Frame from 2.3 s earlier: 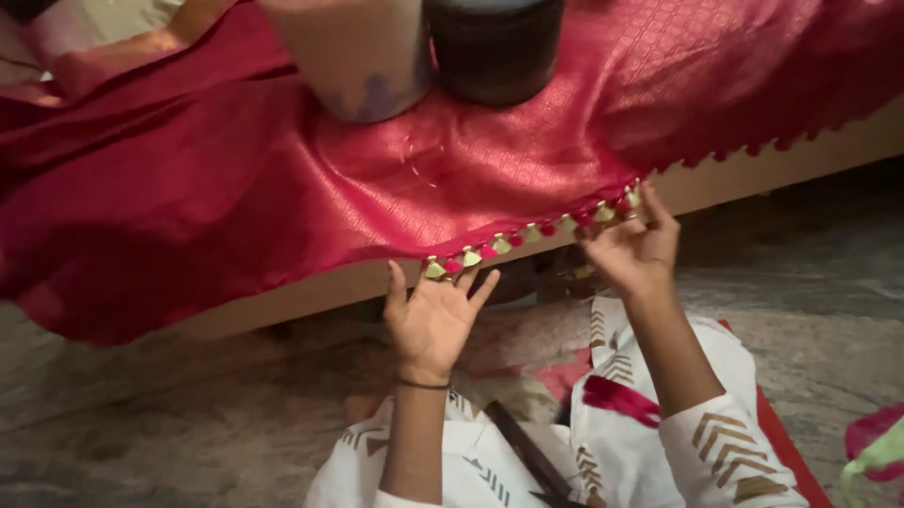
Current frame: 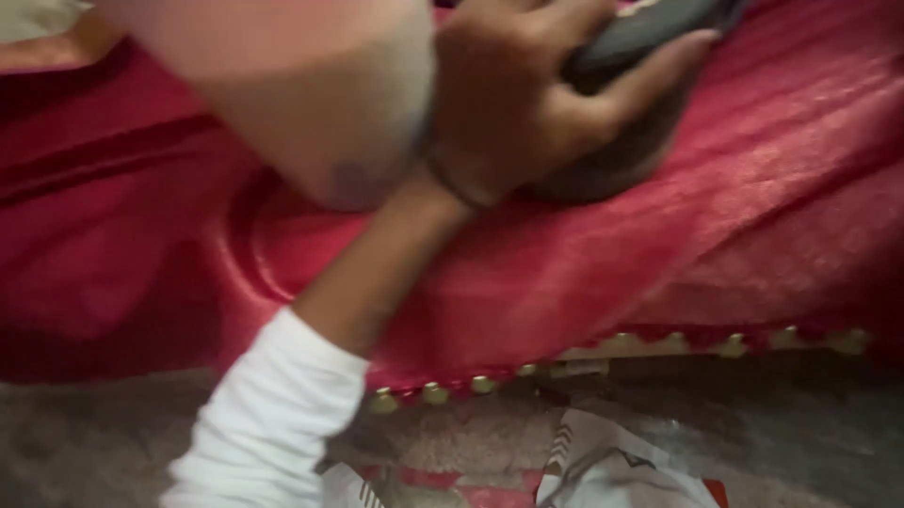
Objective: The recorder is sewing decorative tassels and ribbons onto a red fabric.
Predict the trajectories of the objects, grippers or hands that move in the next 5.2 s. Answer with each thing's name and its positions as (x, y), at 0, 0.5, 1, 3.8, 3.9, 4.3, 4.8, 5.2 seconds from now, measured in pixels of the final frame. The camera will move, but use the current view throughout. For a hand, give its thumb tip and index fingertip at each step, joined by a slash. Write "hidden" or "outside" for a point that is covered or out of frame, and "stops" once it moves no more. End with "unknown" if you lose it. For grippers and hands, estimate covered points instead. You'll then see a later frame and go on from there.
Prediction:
red silk fabric with tassels: (466, 282) (466, 282) (388, 284) hidden hidden (381, 254) (332, 200) hidden
black stone pot: (629, 106) (786, 59) (753, 108) (444, 137) (438, 137) (442, 118) hidden hidden
left hand: (689, 55)/(621, 25) outside (64, 293)/(41, 280) unknown

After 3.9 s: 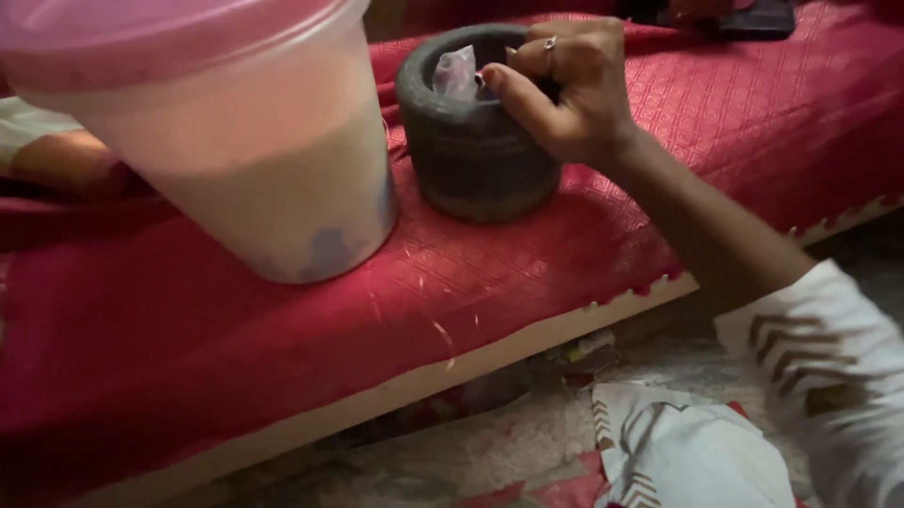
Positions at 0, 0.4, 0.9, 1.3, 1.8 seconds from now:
red silk fabric with tassels: hidden (418, 253) (365, 211) hidden hidden
right hand: (494, 72)/(527, 96) (493, 69)/(518, 71) (533, 495)/(536, 487) outside outside

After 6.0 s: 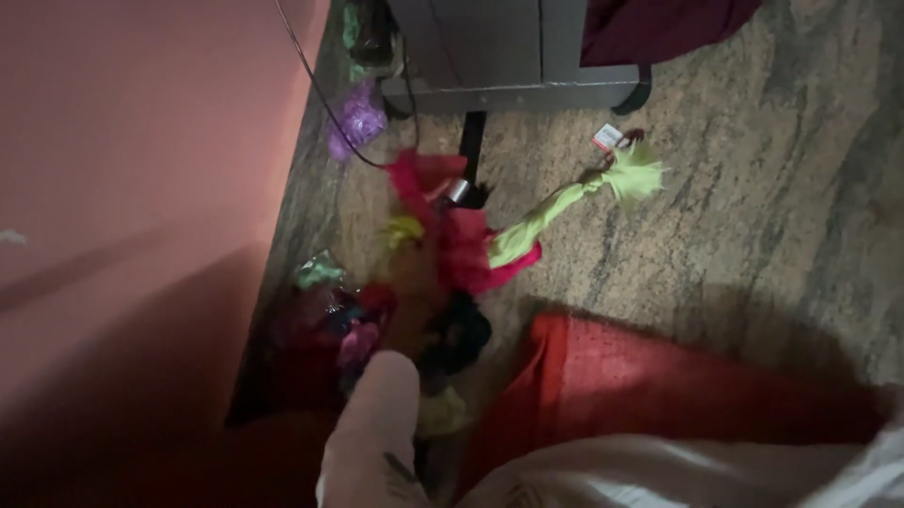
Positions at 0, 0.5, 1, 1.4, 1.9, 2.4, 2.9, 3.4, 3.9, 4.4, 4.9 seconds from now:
pile of colourful thread skeins: (445, 261) (499, 250) (513, 186) hidden hidden hidden hidden hidden hidden hidden hidden
left hand: (432, 260)/(427, 246) (477, 251)/(472, 232) (748, 202)/(757, 172) outside outside outside outside outside unknown

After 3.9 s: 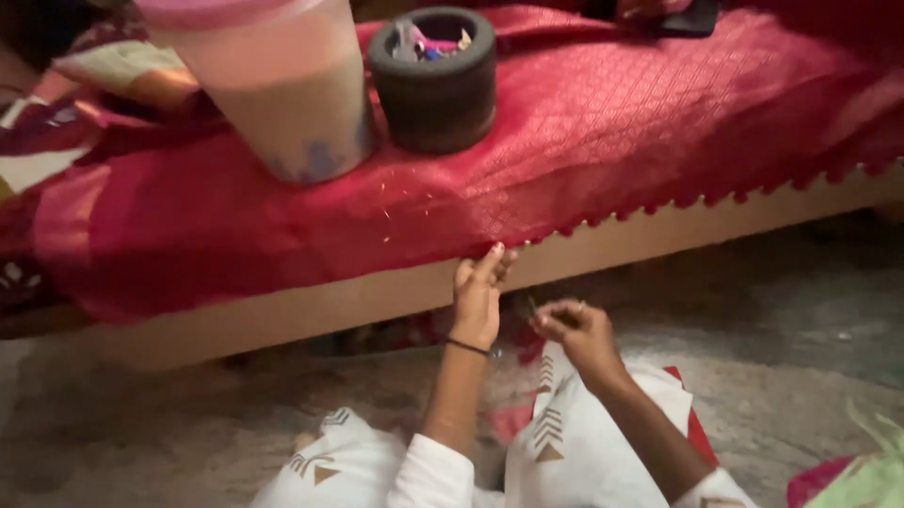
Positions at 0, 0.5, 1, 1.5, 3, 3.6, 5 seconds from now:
red silk fabric with tassels: (466, 190) (474, 190) (481, 197) (486, 204) (500, 193) (471, 200) (457, 210)
pink thread bundle on a needle: (538, 327) (540, 308) (537, 308) (538, 312) (513, 276) (513, 280) (523, 223)
left hand: (495, 246)/(496, 251) (507, 258)/(481, 284) (505, 256)/(481, 279) (511, 258)/(503, 261) (507, 262)/(495, 252) (506, 256)/(516, 253) (485, 301)/(484, 270)
right hand: (544, 316)/(540, 310) (535, 274)/(534, 274) (531, 278)/(529, 273) (527, 275)/(524, 269) (525, 267)/(522, 261) (523, 219)/(519, 219) (556, 133)/(557, 134)

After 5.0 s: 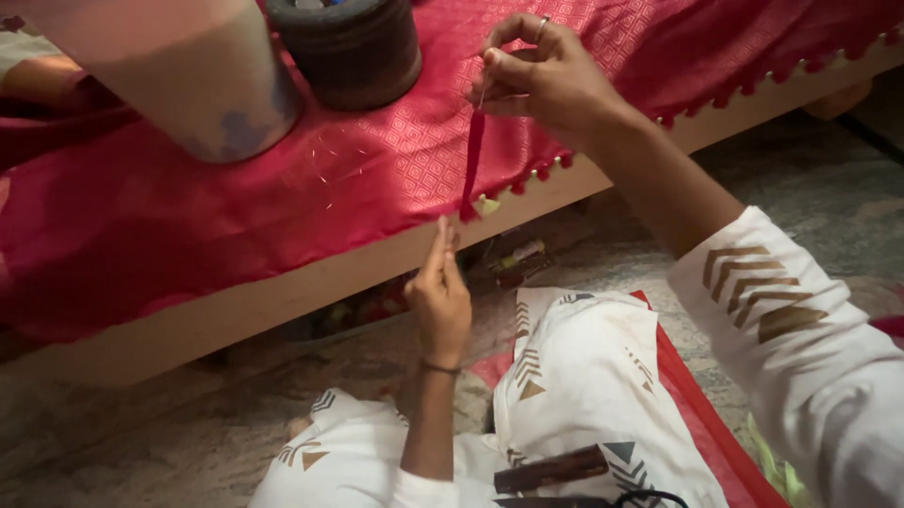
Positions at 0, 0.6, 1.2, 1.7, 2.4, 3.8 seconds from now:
red silk fabric with tassels: (403, 162) (409, 161) (419, 154) (418, 156) (419, 141) (419, 141)
brown comb: (551, 470) (551, 470) (551, 470) (551, 470) (551, 470) (686, 336)
pink thread bundle on a needle: (472, 162) (479, 157) (474, 238) (475, 224) (509, 229) (606, 278)
left hand: (450, 254)/(444, 222) (473, 205)/(479, 199) (469, 227)/(485, 223) (469, 228)/(484, 238) (525, 260)/(538, 257) (602, 280)/(613, 276)
right hand: (489, 52)/(491, 52) (497, 62)/(493, 63) (502, 321)/(490, 312) (479, 199)/(482, 221) (534, 284)/(523, 281) (663, 359)/(648, 334)

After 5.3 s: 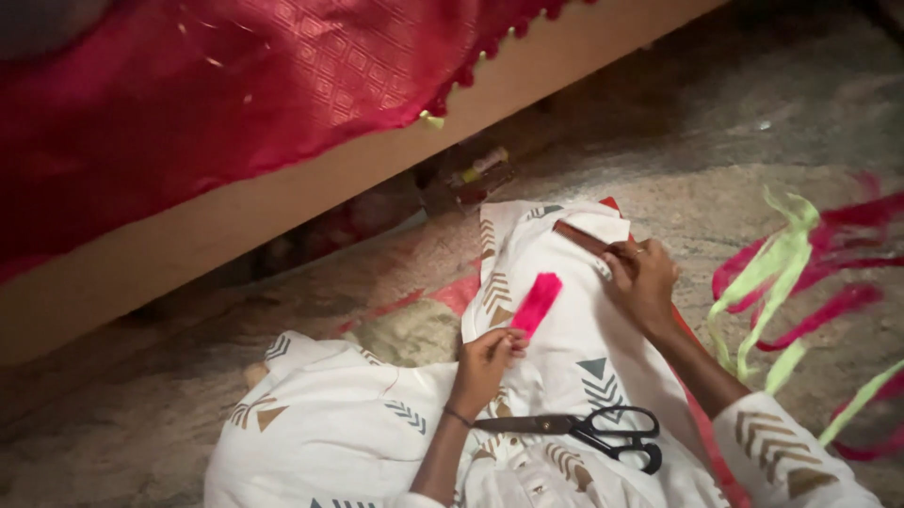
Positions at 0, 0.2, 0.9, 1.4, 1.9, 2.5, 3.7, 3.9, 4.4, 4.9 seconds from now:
red silk fabric with tassels: (282, 85) (282, 85) (334, 68) (328, 73) (328, 75) (323, 69) (321, 75) (315, 76) (329, 68) (332, 68)
brown comb: (593, 244) (538, 371) (492, 374) stops
pink thread bundle on a needle: (535, 305) (484, 319) (455, 209) (428, 197) (423, 197) (439, 188) (408, 71) (421, 70) (422, 163) (425, 150)
left hand: (508, 338)/(521, 335) (454, 311)/(470, 309) (399, 149)/(400, 164) (396, 152)/(400, 155) (404, 148)/(408, 148) (424, 139)/(430, 126) (420, 141)/(431, 127) (417, 144)/(405, 114) (419, 156)/(407, 174) (416, 167)/(405, 149)
right hand: (602, 263)/(603, 255) (563, 332)/(558, 323) (450, 186)/(440, 173) (429, 171)/(423, 168) (420, 142)/(422, 115) (425, 94)/(419, 90) outside outside (460, 200)/(450, 217) (433, 155)/(428, 169)

